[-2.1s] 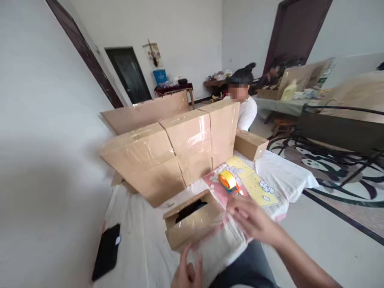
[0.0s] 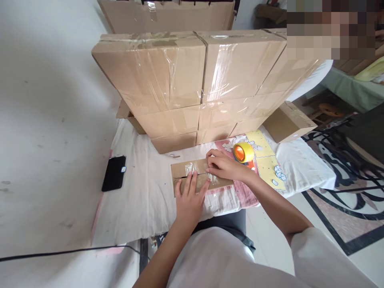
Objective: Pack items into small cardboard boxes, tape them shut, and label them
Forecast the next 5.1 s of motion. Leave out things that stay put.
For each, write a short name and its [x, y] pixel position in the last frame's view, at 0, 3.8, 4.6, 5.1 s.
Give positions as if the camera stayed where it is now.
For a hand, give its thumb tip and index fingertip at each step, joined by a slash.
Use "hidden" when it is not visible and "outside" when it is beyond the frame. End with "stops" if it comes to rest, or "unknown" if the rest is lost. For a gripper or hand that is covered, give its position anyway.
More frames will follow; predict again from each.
left hand: [202, 190]/[209, 180] [221, 231]/[220, 212] unknown
right hand: [206, 171]/[214, 171] [241, 198]/[242, 200] [274, 179]/[284, 178] [291, 177]/[290, 174]

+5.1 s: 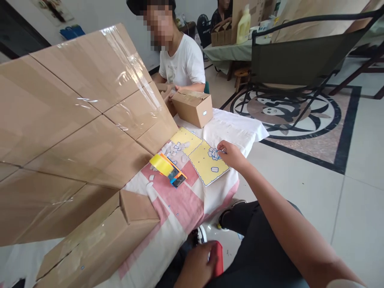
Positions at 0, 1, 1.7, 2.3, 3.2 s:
small white label sticker: [220, 152] [210, 157] [202, 155] [202, 159] [200, 163]
right hand: [220, 153]/[218, 151] [214, 157]/[212, 153] [206, 160]/[206, 157] [206, 162]/[202, 160] [207, 165]/[204, 170]

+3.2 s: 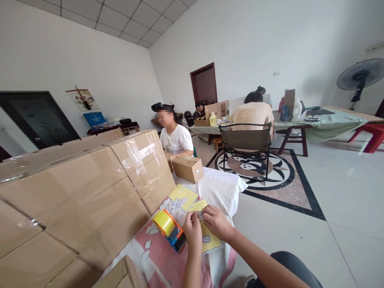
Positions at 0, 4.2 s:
small taped cardboard box: [123, 276] outside
small white label sticker: [200, 215] [141, 262]
left hand: [197, 210]/[197, 215] outside
right hand: [205, 216]/[203, 222] [147, 260]/[141, 269]

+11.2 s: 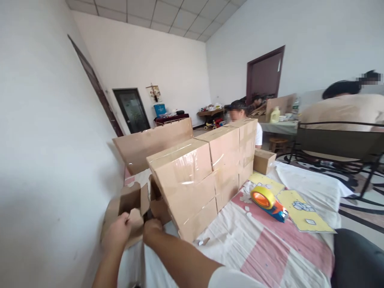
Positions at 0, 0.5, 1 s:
small open cardboard box: [125, 213] [126, 209] [134, 219]
left hand: [129, 218]/[130, 222] [131, 218]/[131, 221] [129, 230]/[129, 226]

